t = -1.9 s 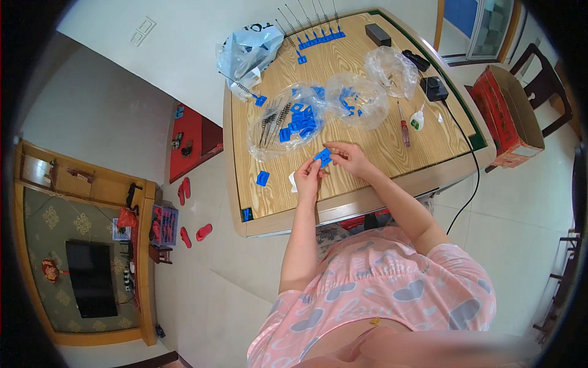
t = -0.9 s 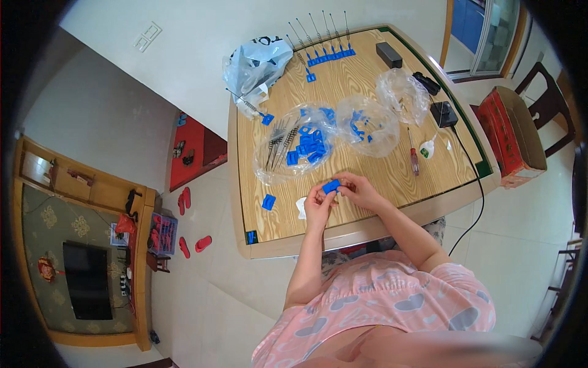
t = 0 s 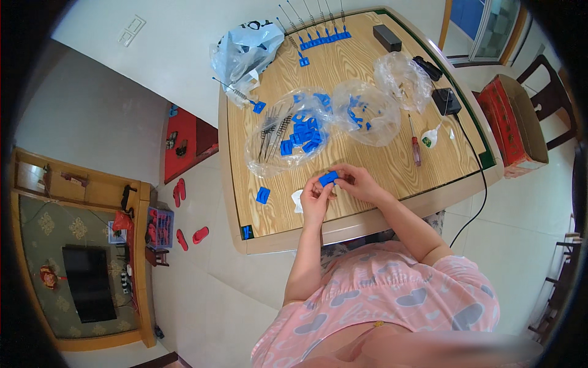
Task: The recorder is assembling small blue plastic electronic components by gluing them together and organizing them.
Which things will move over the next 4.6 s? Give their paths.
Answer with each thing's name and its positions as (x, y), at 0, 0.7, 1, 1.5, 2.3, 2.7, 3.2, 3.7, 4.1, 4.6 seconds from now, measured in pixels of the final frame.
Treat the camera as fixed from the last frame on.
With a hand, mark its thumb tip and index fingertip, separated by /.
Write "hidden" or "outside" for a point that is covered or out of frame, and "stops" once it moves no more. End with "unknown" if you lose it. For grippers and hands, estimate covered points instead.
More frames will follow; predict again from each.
blue plastic housing: (328, 178) (328, 178) (322, 179) (295, 197) (303, 192) (310, 195) (320, 198) (296, 204) (304, 200) (320, 195)
crumpled white tissue: (299, 200) (299, 200) (299, 200) (315, 194) (336, 189) (360, 185) (360, 185) (339, 193) (314, 201) (318, 202)
left hand: (331, 185)/(325, 175) (330, 185)/(325, 176) (325, 185)/(318, 177) (295, 202)/(287, 195) (302, 197)/(297, 190) (328, 197)/(322, 191) (318, 205)/(314, 198) (293, 211)/(291, 206) (303, 206)/(299, 201) (321, 199)/(317, 191)
right hand: (337, 182)/(333, 171) (337, 182)/(333, 169) (337, 178)/(334, 168) (314, 200)/(310, 191) (337, 189)/(335, 179) (307, 179)/(307, 166) (317, 165)/(312, 159) (343, 190)/(341, 184) (318, 185)/(318, 184) (326, 184)/(327, 187)

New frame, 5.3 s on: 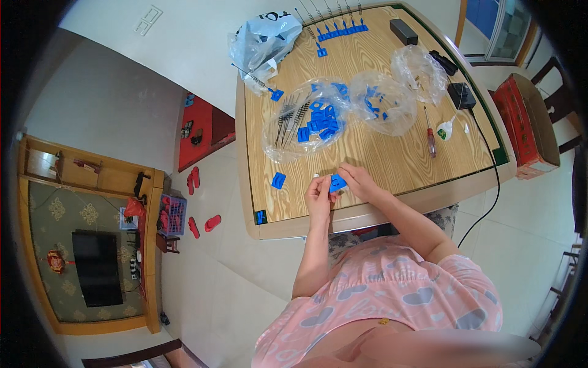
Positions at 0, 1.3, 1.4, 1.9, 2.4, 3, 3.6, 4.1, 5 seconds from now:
right hand: (340, 172)/(342, 175) (349, 161)/(346, 169) (348, 162)/(344, 166) (337, 178)/(331, 167) (339, 176)/(332, 165) (343, 170)/(333, 166) (339, 180)/(331, 168) (337, 177)/(333, 173) (337, 176)/(334, 175)

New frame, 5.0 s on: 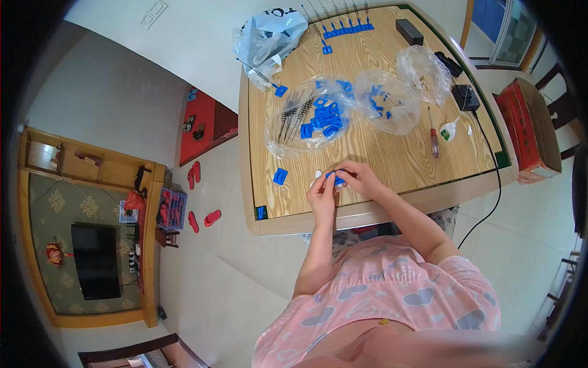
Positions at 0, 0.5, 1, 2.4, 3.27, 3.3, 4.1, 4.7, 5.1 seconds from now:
blue plastic housing: (335, 178) (336, 174) (331, 171) (336, 171) (352, 158) (352, 158) (356, 162) (349, 158) (323, 158)
left hand: (331, 175)/(332, 170) (329, 173)/(329, 168) (330, 175)/(328, 167) (331, 175)/(330, 166) (349, 166)/(346, 152) (350, 167)/(347, 153) (354, 169)/(351, 165) (345, 163)/(347, 154) (324, 164)/(329, 151)
right hand: (339, 173)/(336, 172) (341, 171)/(335, 166) (339, 175)/(333, 163) (348, 163)/(338, 166) (362, 154)/(354, 156) (363, 154)/(355, 157) (364, 167)/(362, 152) (353, 156)/(354, 150) (326, 166)/(319, 151)

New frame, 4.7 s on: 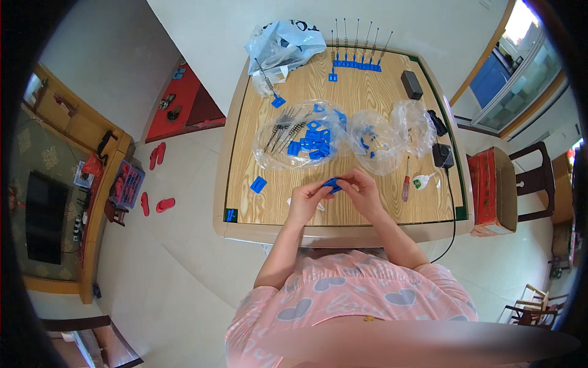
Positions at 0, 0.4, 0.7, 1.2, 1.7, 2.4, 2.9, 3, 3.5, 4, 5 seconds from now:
blue plastic housing: (333, 185) (312, 180) (300, 177) (308, 175) (312, 177) (317, 182) (320, 184) (321, 184) (333, 184) (335, 184) (332, 190)
left hand: (327, 189)/(331, 181) (309, 185)/(316, 174) (300, 181)/(307, 173) (303, 182)/(300, 169) (308, 186)/(308, 176) (311, 188)/(309, 178) (313, 191)/(311, 179) (315, 192)/(313, 178) (332, 191)/(331, 176) (334, 188)/(335, 179) (328, 192)/(329, 182)
right hand: (338, 185)/(339, 180) (314, 188)/(312, 174) (304, 185)/(302, 171) (315, 183)/(314, 172) (329, 184)/(325, 175) (328, 187)/(326, 177) (330, 188)/(331, 179) (332, 189)/(332, 180) (343, 186)/(341, 178) (343, 185)/(342, 181) (339, 191)/(340, 185)

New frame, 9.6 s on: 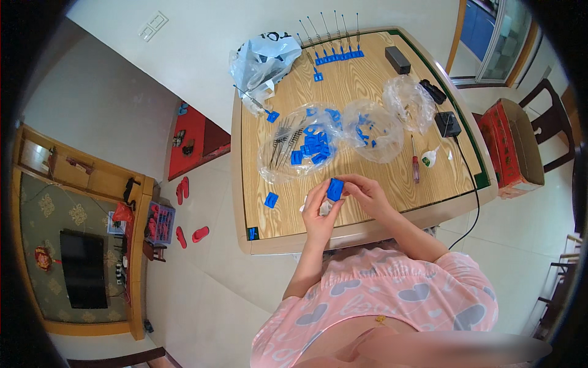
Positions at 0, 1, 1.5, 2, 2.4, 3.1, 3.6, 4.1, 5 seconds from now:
blue plastic housing: (334, 190) (334, 199) (344, 195) (329, 192) (333, 196) (326, 197) (314, 201) (318, 197) (339, 185)
left hand: (341, 200)/(328, 181) (337, 201)/(324, 183) (352, 203)/(341, 180) (333, 201)/(331, 180) (332, 194)/(336, 181) (327, 189)/(334, 185) (310, 192)/(317, 186) (312, 191)/(320, 180) (336, 201)/(328, 184)
right hand: (347, 186)/(339, 179) (343, 204)/(340, 194) (344, 186)/(345, 186) (343, 198)/(340, 180) (343, 205)/(339, 185) (411, 108)/(414, 106) (413, 106)/(413, 108) (390, 101)/(392, 98) (373, 174)/(372, 169)

